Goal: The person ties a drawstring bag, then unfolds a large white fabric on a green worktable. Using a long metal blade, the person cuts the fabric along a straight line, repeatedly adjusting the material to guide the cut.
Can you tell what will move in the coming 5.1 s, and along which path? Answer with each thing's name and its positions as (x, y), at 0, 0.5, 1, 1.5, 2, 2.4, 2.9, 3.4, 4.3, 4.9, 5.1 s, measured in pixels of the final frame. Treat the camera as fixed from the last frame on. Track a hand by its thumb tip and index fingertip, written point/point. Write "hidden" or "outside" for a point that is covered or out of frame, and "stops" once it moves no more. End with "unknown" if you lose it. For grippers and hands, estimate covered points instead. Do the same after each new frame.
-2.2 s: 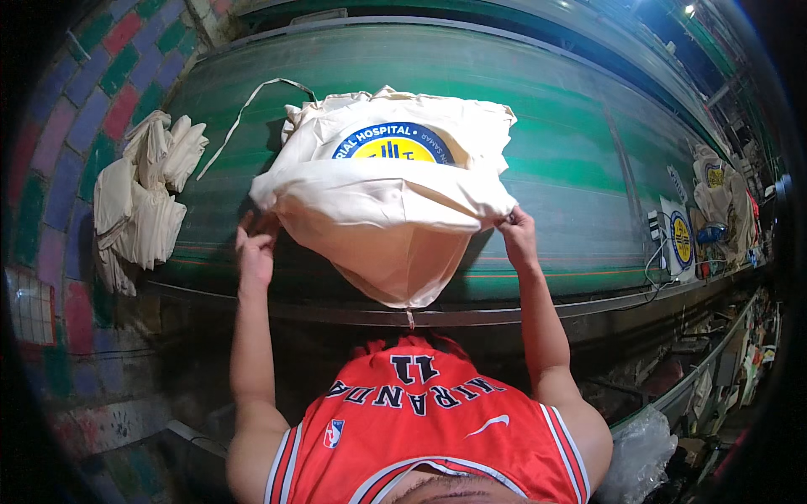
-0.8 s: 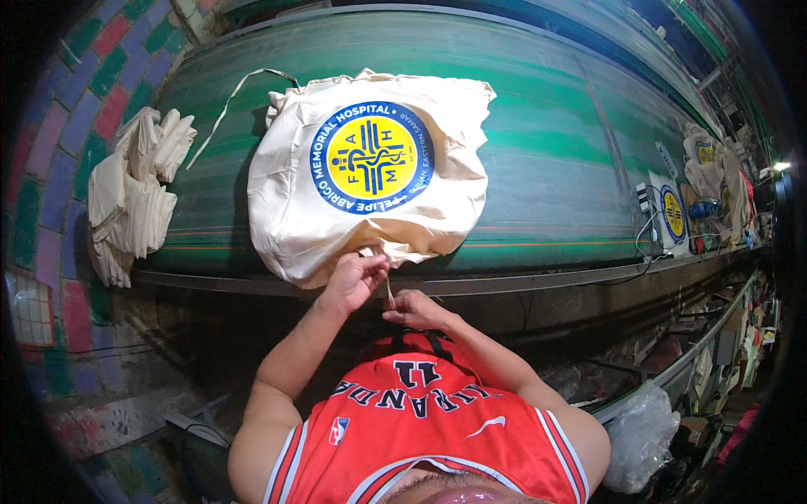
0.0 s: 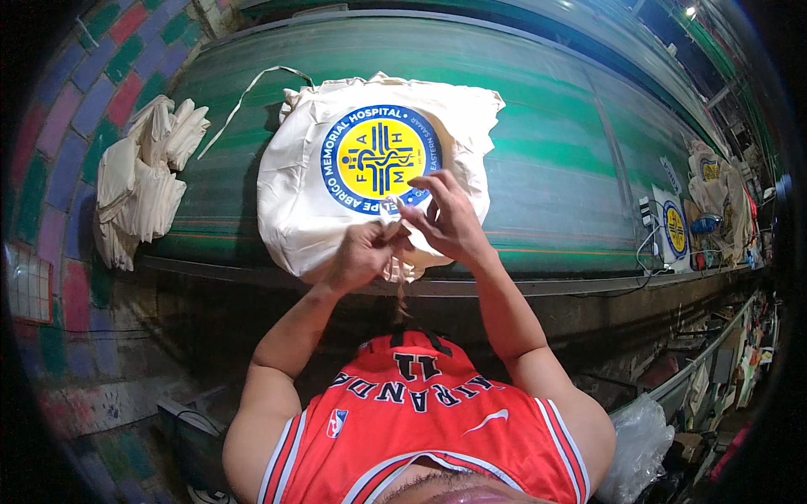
cream drawstring bag with hospital logo: (378, 174) (380, 170) (368, 160) (352, 155) (351, 154) (345, 161) (355, 159) (362, 145) (369, 131) (376, 136) (378, 134)
left hand: (401, 244)/(406, 240) (358, 215)/(362, 210) (295, 178)/(299, 178) (393, 182)/(397, 191) (294, 105)/(310, 107) (326, 160)/(327, 165) (280, 156)/(275, 144) (291, 110)/(284, 96) (309, 89)/(314, 93) (331, 85)/(329, 86) (354, 84)/(351, 80)
right hand: (405, 216)/(412, 191) (391, 277)/(393, 273) (408, 198)/(403, 195) (376, 85)/(364, 69) (353, 206)/(355, 204) (370, 140)/(366, 133) (441, 130)/(443, 131) (454, 100)/(463, 95) (447, 100)/(443, 106) (450, 91)/(458, 99) (449, 94)/(454, 100)

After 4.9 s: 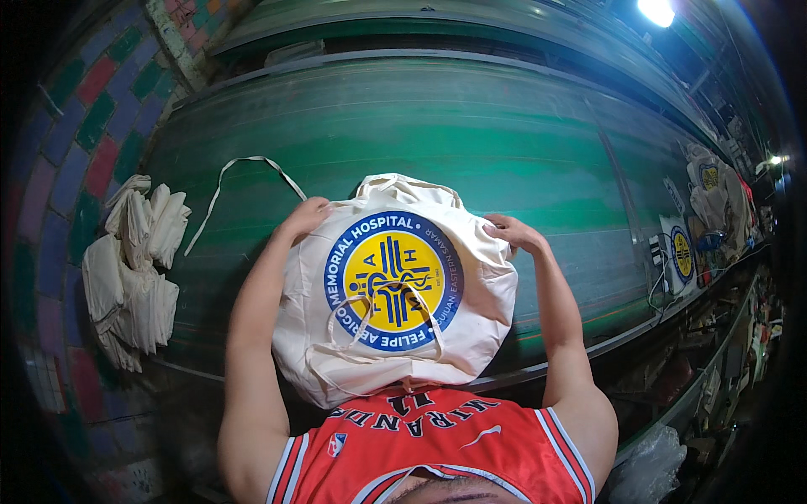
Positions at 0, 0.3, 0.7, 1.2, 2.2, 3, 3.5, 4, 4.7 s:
cream drawstring bag with hospital logo: (397, 285) (399, 279) (401, 278) (405, 278) (400, 286) (386, 317) (394, 333) (397, 324) (393, 326)
left hand: (332, 211)/(329, 205) (361, 208)/(355, 193) (362, 207)/(368, 198) (368, 189)/(373, 199) (307, 213)/(316, 201) (228, 193)/(231, 181) (409, 378)/(415, 340) (303, 299)/(305, 286) (303, 321)/(300, 301)
right hand: (484, 227)/(488, 222) (482, 229)/(483, 220) (480, 228)/(482, 219) (486, 220)/(483, 222) (503, 245)/(502, 239) (496, 265)/(498, 259) (506, 280)/(516, 261) (500, 299)/(507, 284) (513, 296)/(519, 284)

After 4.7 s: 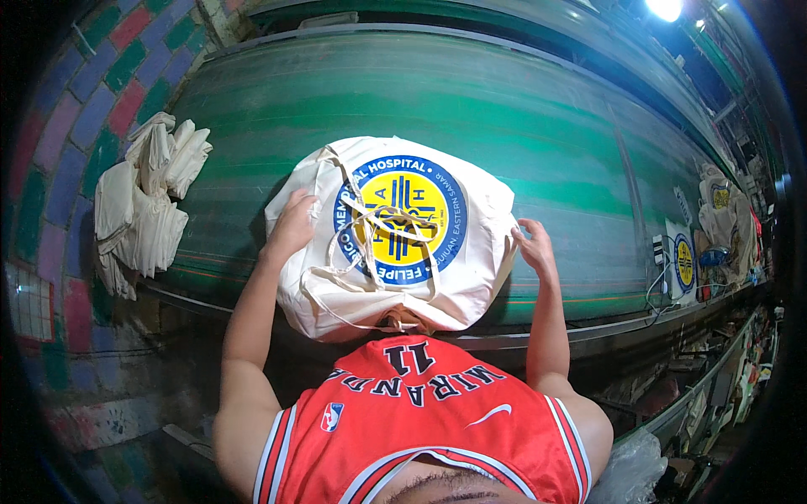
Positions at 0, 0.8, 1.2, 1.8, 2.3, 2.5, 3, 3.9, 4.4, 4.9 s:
cream drawstring bag with hospital logo: (395, 234) (395, 226) (395, 222) (393, 224) (396, 229) (394, 237) (394, 239) (391, 236) (382, 233) (474, 258)
left hand: (309, 216)/(310, 197) (329, 299)/(323, 286) (311, 262)/(316, 246) (309, 253)/(267, 242) (313, 219)/(307, 219) (299, 225)/(319, 228) (294, 179)/(290, 171) (332, 159)/(334, 165) (297, 244)/(270, 239) (366, 224)/(387, 231)
right hand: (513, 229)/(520, 222) (484, 280)/(505, 271) (475, 266)/(484, 244) (481, 261)/(520, 248) (483, 230)/(486, 225) (498, 233)/(482, 226) (499, 218)/(514, 195) (478, 187)/(483, 190) (498, 230)/(507, 218) (573, 268)/(556, 265)

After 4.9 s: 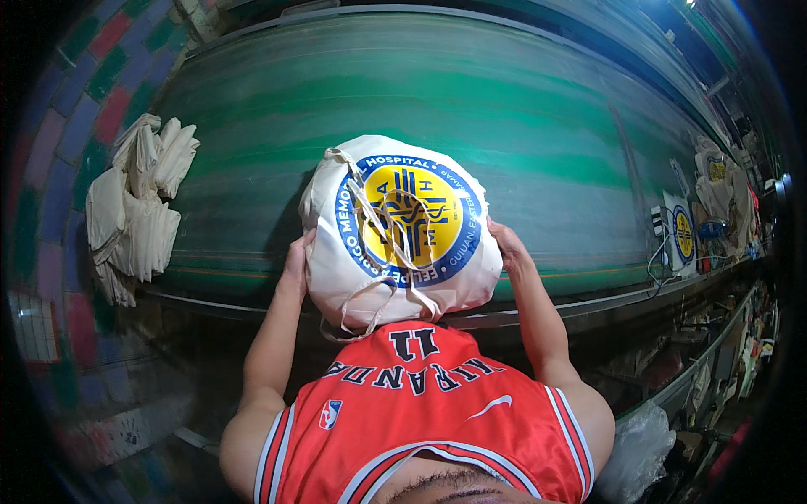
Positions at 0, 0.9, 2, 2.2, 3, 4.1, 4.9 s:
cream drawstring bag with hospital logo: (398, 231) (425, 231) (436, 235) (423, 234) (407, 242) (407, 205) (401, 208)
left hand: (316, 228)/(333, 228) (354, 215)/(364, 216) (410, 269)/(406, 268) (399, 255)/(399, 252) (342, 203)/(324, 185) (364, 144)/(373, 152) (389, 130)/(397, 141)
right hand: (485, 219)/(471, 219) (491, 225)/(487, 223) (462, 189)/(463, 177) (454, 189)/(451, 198) (461, 264)/(482, 250) (473, 233)/(466, 225) (461, 263)/(463, 252)

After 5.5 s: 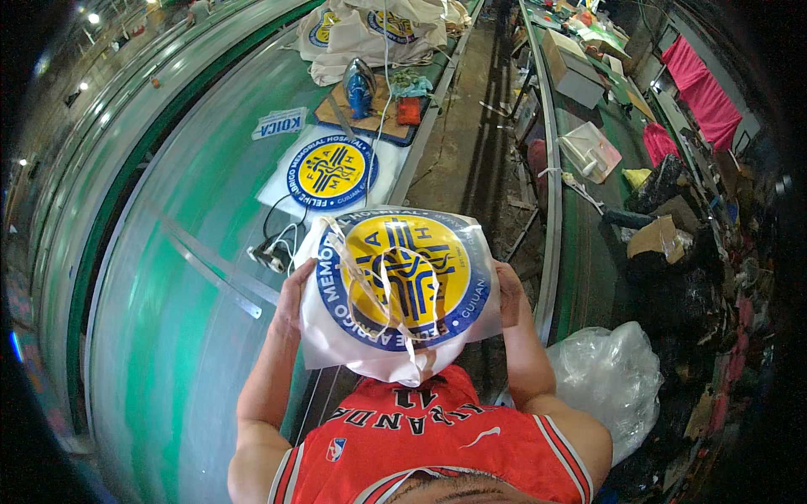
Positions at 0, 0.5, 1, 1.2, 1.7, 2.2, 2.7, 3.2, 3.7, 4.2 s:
cream drawstring bag with hospital logo: (398, 290) (438, 241) (480, 204) (492, 200) (411, 56) (386, 73) (401, 71) stops
crumpled green rag: (410, 83) (410, 83) (410, 83) (410, 83) (410, 83) (410, 83) (414, 117) (420, 124) (415, 92) (418, 112)
left hand: (312, 262)/(331, 262) (351, 224)/(371, 225) (407, 192)/(425, 195) (423, 179)/(442, 183) (323, 35)/(335, 34) (321, 155)/(302, 155) (382, 219)/(369, 210) (365, 214)/(354, 203) (298, 207)/(287, 208) (378, 194)/(365, 197)
right hand: (480, 260)/(467, 255) (507, 235)/(494, 233) (539, 210)/(527, 208) (557, 187)/(545, 184) (495, 36)/(486, 34) (466, 127)/(462, 131) (447, 199)/(444, 202) (430, 200)/(426, 201) (388, 214)/(371, 196) (363, 158)/(352, 156)

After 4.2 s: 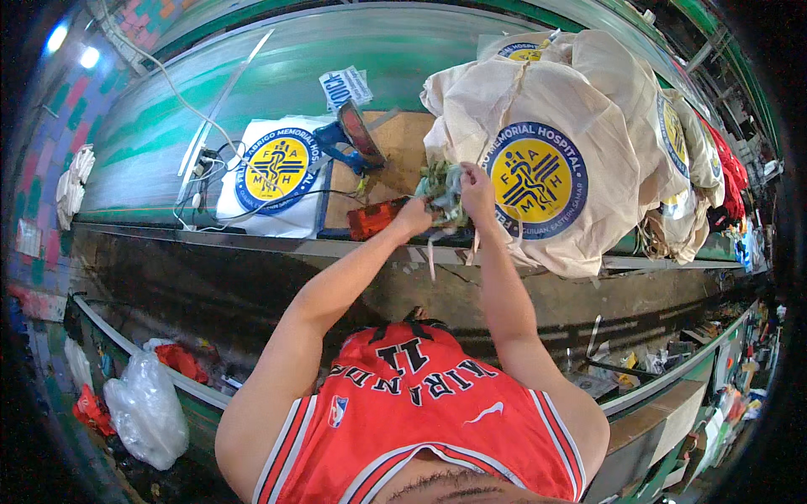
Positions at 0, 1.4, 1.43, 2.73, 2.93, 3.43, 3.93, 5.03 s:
left hand: (433, 211)/(429, 200) (310, 314)/(302, 304) (305, 313)/(297, 303) (214, 284)/(211, 276) (199, 288)/(195, 280) (176, 281)/(174, 274) (169, 216)/(170, 213) (133, 172)/(128, 172)
right hand: (464, 180)/(463, 168) (307, 264)/(304, 264) (303, 262)/(300, 262) (226, 255)/(228, 254) (211, 250)/(205, 245) (197, 222)/(196, 217) (209, 190)/(210, 186) (227, 202)/(233, 196)

